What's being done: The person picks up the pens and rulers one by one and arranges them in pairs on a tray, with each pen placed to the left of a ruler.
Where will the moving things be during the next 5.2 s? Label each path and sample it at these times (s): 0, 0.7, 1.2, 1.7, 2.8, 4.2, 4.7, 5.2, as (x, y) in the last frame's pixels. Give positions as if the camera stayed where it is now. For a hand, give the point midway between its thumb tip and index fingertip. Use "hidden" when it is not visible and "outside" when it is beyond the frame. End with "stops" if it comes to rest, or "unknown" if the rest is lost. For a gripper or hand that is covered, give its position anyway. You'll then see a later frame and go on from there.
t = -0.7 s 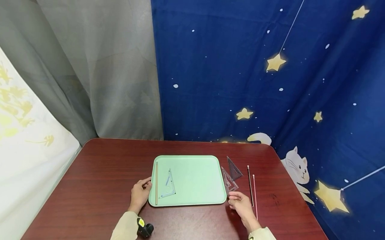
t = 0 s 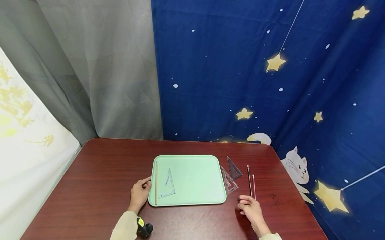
red pencil: (255, 195) (255, 195) (255, 195) (255, 195) (256, 198) (249, 199) (244, 199) (237, 198)
right hand: (236, 203) (245, 205) (250, 208) (253, 210) (255, 211) (247, 212) (242, 212) (235, 210)

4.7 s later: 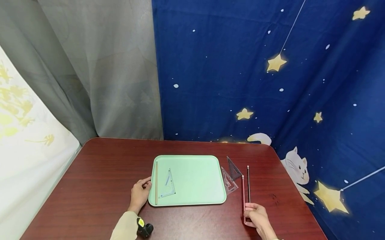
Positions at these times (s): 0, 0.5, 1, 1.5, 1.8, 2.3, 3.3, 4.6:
red pencil: (244, 199) (237, 198) (232, 195) (229, 195) (226, 194) (222, 192) (211, 191) (202, 190)
right hand: (242, 212) (235, 210) (230, 208) (227, 207) (225, 206) (220, 204) (208, 203) (199, 202)

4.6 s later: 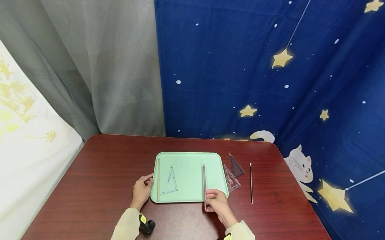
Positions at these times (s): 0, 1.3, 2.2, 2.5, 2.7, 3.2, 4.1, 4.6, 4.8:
red pencil: (205, 187) (196, 184) (190, 183) (189, 182) (187, 182) (185, 181) (181, 180) stops
right hand: (201, 199) (193, 195) (187, 194) (185, 194) (184, 193) (182, 191) (177, 191) stops

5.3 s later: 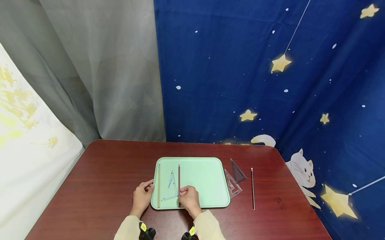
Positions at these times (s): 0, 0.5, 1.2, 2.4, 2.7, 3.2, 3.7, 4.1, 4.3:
right hand: (176, 197) (175, 197) (175, 196) (183, 195) (186, 195) (192, 196) (200, 196) (205, 194) (207, 193)

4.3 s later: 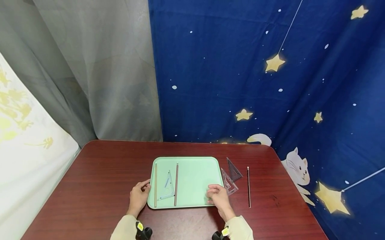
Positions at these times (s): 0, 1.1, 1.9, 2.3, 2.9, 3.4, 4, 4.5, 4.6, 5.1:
clear triangle ruler: (229, 183) (229, 183) (229, 183) (228, 181) (228, 182) (229, 187) (229, 192) (230, 191) (230, 191) (227, 188)
right hand: (204, 192) (218, 189) (224, 189) (227, 187) (228, 188) (228, 194) (230, 194) (233, 194) (233, 193) (228, 188)

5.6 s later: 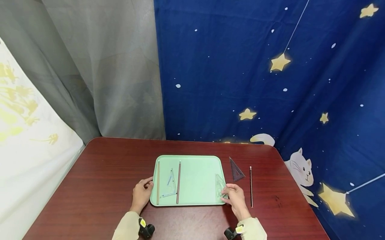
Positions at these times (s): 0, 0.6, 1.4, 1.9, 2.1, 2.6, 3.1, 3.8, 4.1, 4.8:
clear triangle ruler: (220, 189) (210, 188) (198, 187) (195, 186) (194, 186) (191, 185) (189, 185) stops
right hand: (222, 189) (210, 189) (199, 187) (195, 187) (194, 186) (191, 186) (189, 186) (189, 187) (189, 188) (192, 190)

